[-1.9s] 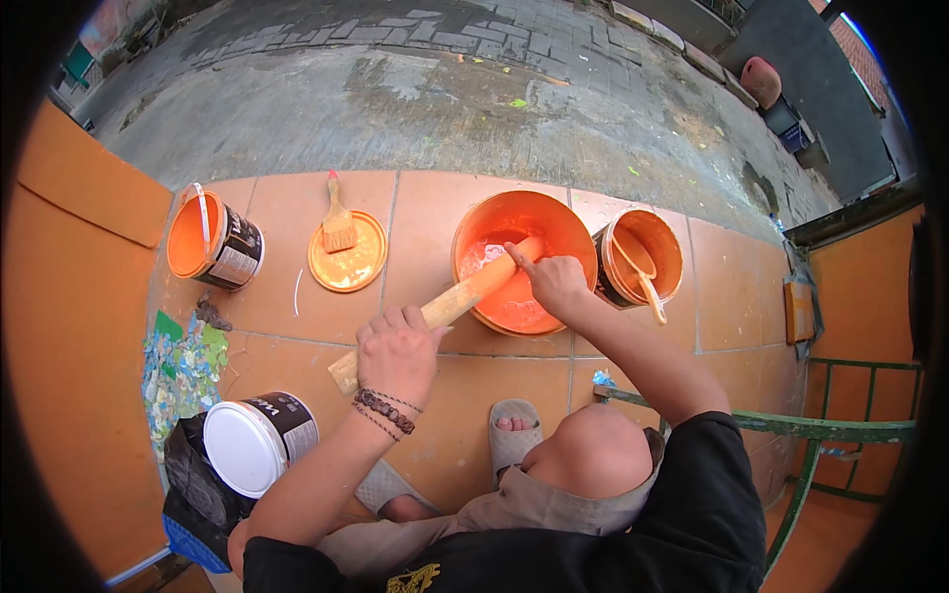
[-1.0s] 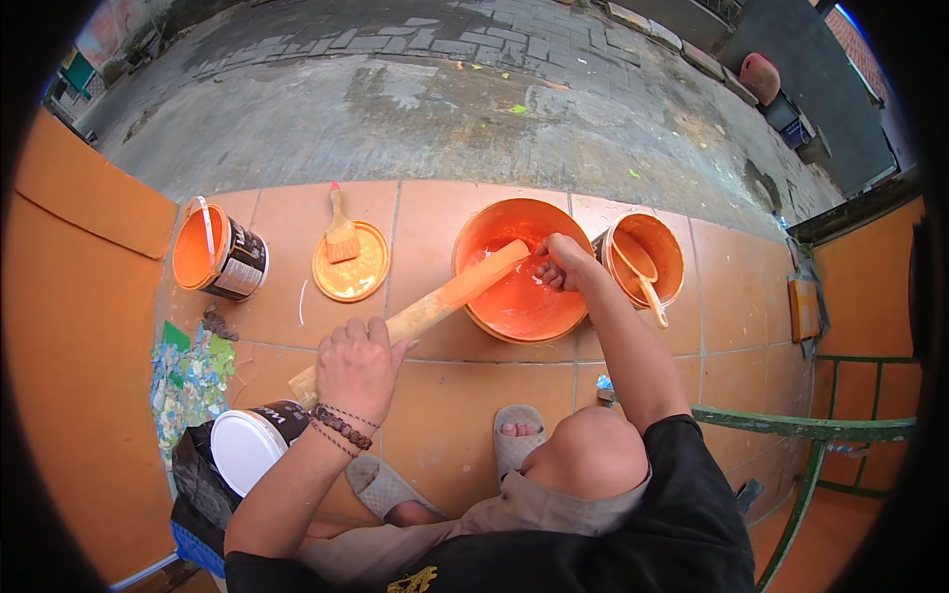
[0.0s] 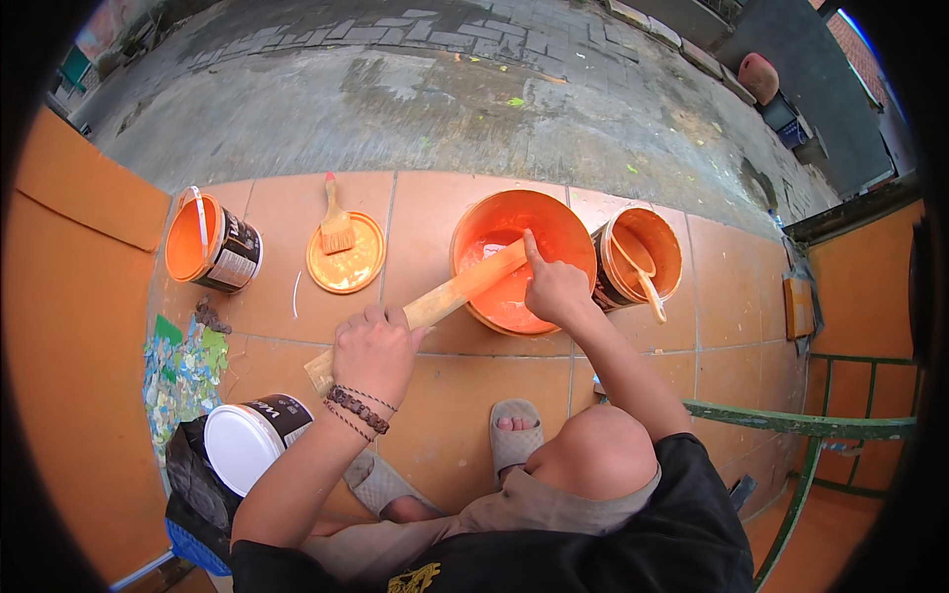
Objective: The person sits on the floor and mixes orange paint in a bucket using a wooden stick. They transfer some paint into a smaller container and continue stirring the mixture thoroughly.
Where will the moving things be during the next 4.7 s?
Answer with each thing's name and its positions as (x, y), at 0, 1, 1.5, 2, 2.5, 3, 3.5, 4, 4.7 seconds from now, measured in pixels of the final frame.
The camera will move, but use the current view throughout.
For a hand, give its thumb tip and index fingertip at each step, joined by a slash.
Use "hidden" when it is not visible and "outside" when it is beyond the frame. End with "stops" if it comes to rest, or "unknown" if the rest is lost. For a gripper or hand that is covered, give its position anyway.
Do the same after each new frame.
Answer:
wooden stirring stick: (424, 310) (442, 297) (418, 301) (411, 307) (411, 313) (409, 314) (408, 313) (419, 311) (440, 294)
left hand: (421, 333)/(390, 325) (438, 310)/(400, 318) (397, 309)/(359, 330) (391, 323)/(354, 338) (399, 328)/(363, 339) (396, 329)/(362, 338) (398, 328)/(365, 336) (402, 326)/(370, 341) (434, 318)/(396, 337)
right hand: (538, 283)/(532, 235) (540, 290)/(517, 249) (549, 279)/(540, 242) (548, 212)/(530, 241) (547, 211)/(531, 246) (524, 218)/(547, 268) (542, 268)/(533, 232) (550, 289)/(547, 249) (551, 280)/(558, 245)

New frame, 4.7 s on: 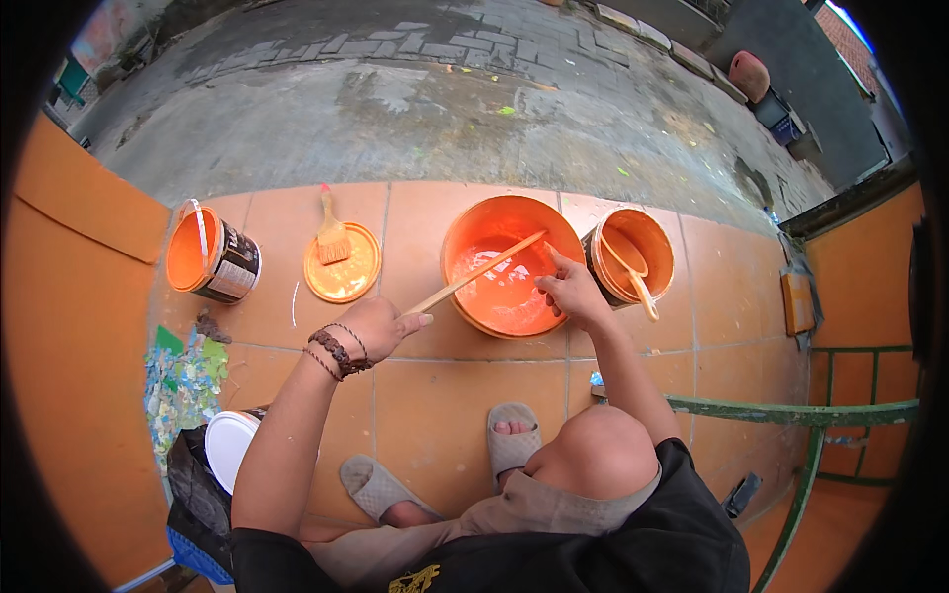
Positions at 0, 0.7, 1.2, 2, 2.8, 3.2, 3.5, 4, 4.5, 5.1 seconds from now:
wooden stirring stick: (433, 298) (420, 324) (439, 289) (423, 302) (418, 318) stops
left hand: (427, 320)/(391, 341) (408, 342)/(405, 355) (414, 300)/(411, 277) (368, 326)/(370, 315) (349, 358)/(348, 344) (354, 363)/(351, 348) stops
right hand: (544, 283)/(550, 248) (542, 246)/(547, 240) (570, 238)/(552, 247) (529, 233)/(513, 247) (529, 224)/(519, 240) (534, 224)/(521, 237) (532, 227)/(512, 240) (530, 229)/(509, 248) (543, 229)/(529, 235) (537, 267)/(528, 249)

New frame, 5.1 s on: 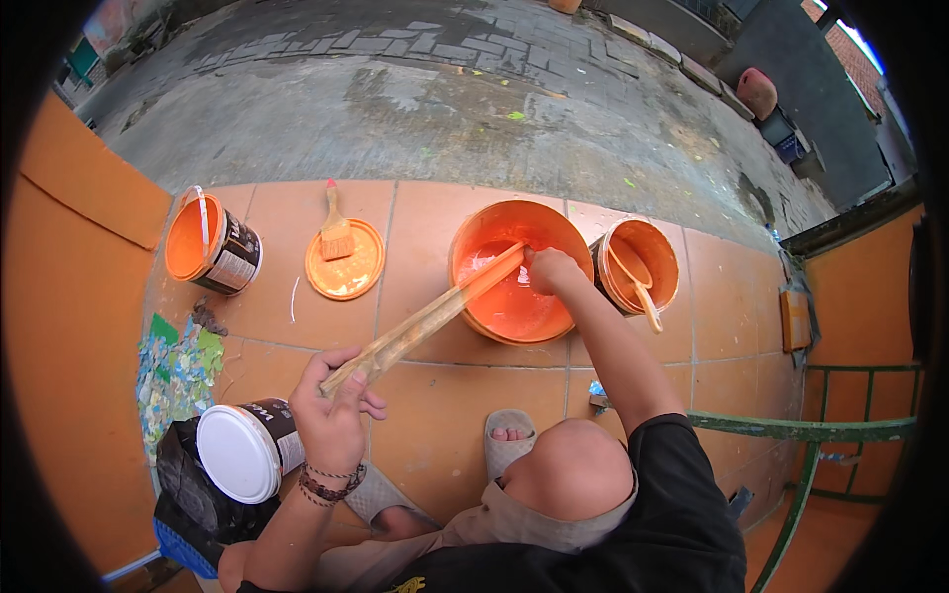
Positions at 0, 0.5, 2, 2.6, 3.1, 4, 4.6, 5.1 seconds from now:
wooden stirring stick: (424, 320) (425, 315) (451, 309) (443, 300) stops
paintbrush with red-tipped handle: (335, 227) (335, 227) (335, 227) (335, 227) (335, 227) (350, 218) (297, 221) (274, 244)
left hand: (359, 369)/(357, 352) (366, 358)/(365, 344) (431, 324)/(433, 310) (419, 305)/(414, 302) (278, 257)/(273, 257) (354, 209)/(342, 211) (293, 201)/(293, 217) (264, 225)/(266, 242)
right hand: (539, 275)/(531, 256) (527, 257)/(513, 261) (517, 238)/(517, 269) (573, 231)/(537, 261) (559, 283)/(562, 258) (631, 378)/(631, 342) (367, 375)/(378, 305) (327, 313)/(336, 244)

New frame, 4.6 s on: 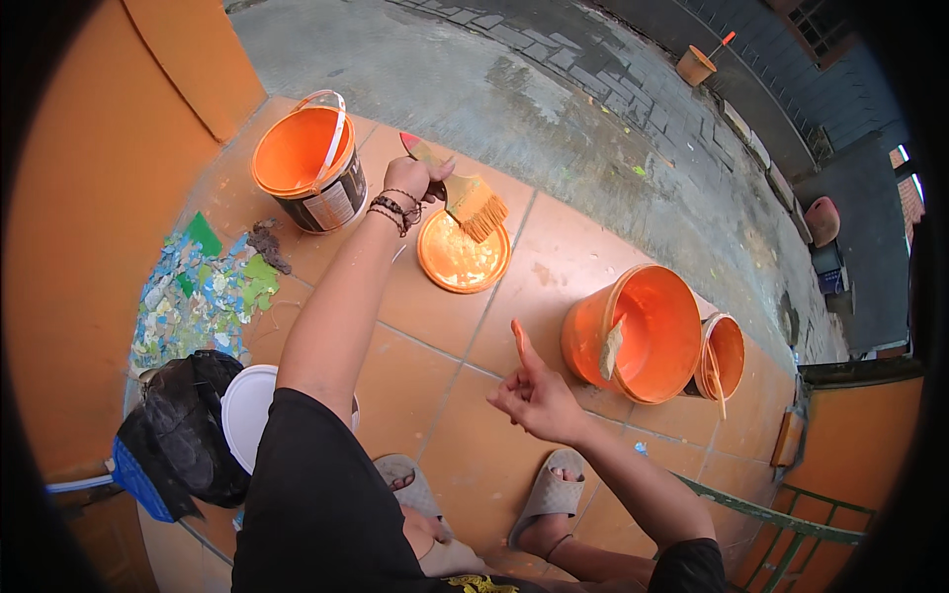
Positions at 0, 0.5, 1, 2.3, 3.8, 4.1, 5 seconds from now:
wooden stirring stick: (612, 344) (612, 344) (612, 344) (612, 344) (723, 330) (705, 331) (728, 311)
paintbrush with red-tipped handle: (457, 190) (430, 203) (427, 196) (435, 245) (429, 257) stops
left hand: (454, 164)/(445, 181) (416, 175)/(410, 195) (427, 174)/(413, 182) (429, 220)/(424, 233) outside outside (508, 370)/(501, 350)
right hand: (502, 392)/(530, 321) (463, 305)/(502, 236) (476, 295)/(479, 245) (528, 420)/(548, 382) (711, 315)/(711, 313) (701, 313)/(697, 310) (717, 300)/(716, 299)

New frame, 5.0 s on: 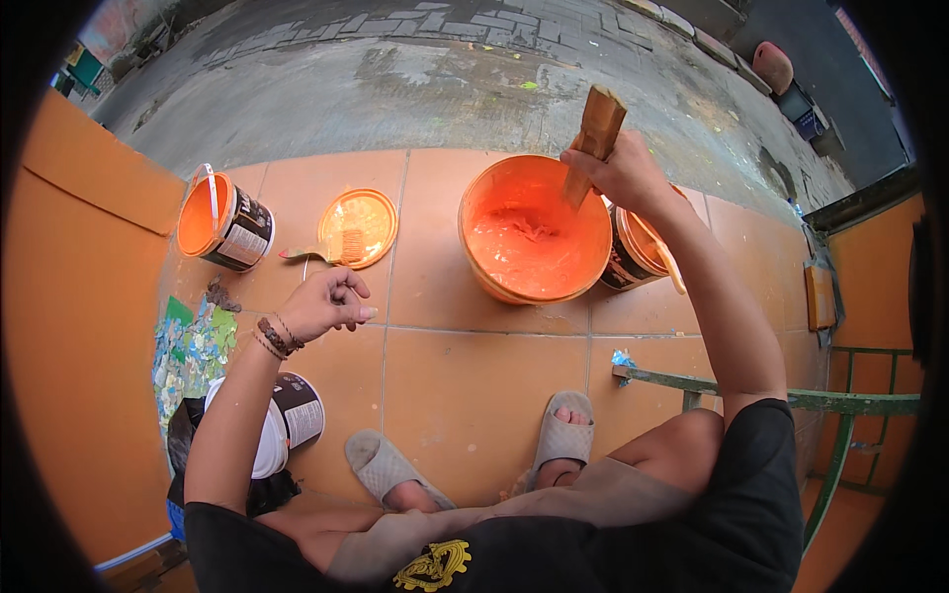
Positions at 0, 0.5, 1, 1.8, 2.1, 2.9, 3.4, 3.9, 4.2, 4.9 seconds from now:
wooden stirring stick: (584, 160) (558, 179) (526, 178) (581, 161) (527, 192) (555, 184) (536, 187) (503, 196) (574, 172) (560, 203)
left hand: (369, 315)/(362, 300) (300, 309)/(287, 311) (279, 322)/(266, 323) (274, 323)/(260, 321) (275, 320)/(261, 316) (286, 314)/(277, 304) (296, 288)/(296, 275) (284, 298)/(282, 292) (286, 304)/(275, 295) (277, 313)/(266, 305)
right hand: (569, 156)/(577, 157) (555, 156)/(564, 160) (528, 164)/(539, 158) (567, 151)/(578, 152) (532, 160)/(540, 160) (564, 151)/(572, 150) (555, 147)/(563, 143) (512, 165)/(525, 163) (567, 159)/(576, 162) (545, 188)/(559, 187)

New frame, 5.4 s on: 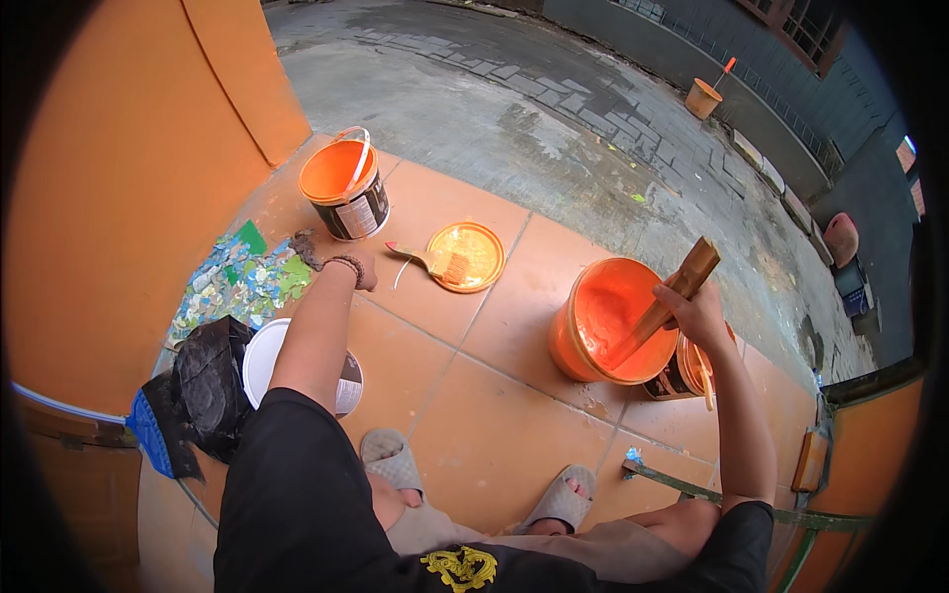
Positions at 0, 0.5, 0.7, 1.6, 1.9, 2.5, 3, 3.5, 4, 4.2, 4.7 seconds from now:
wooden stirring stick: (663, 307) (680, 284) (638, 295) (668, 291) (656, 281) (668, 285) (675, 276) (666, 273) (662, 278) (656, 302) (656, 292)
large orange bucket: (615, 322) (615, 322) (615, 322) (615, 322) (615, 322) (615, 322) (615, 322) (615, 322) (615, 322) (609, 322) (595, 324)
left hand: (368, 289)/(363, 274) (370, 291)/(361, 281) (361, 291)/(352, 279) (359, 289)/(352, 282) (357, 290)/(348, 285) (359, 290)/(352, 285) (375, 287)/(366, 280) (510, 289)/(497, 286) (570, 298)/(563, 310) (563, 302)/(561, 312) (549, 309)/(540, 313)
right hand: (658, 285)/(662, 288) (663, 276)/(669, 282) (635, 281)/(639, 287) (657, 278)/(662, 283) (651, 267)/(653, 272) (653, 280)/(659, 285) (662, 272)/(666, 274) (658, 267)/(661, 271) (656, 267)/(661, 269) (645, 291)/(652, 293) (644, 286)/(648, 288)

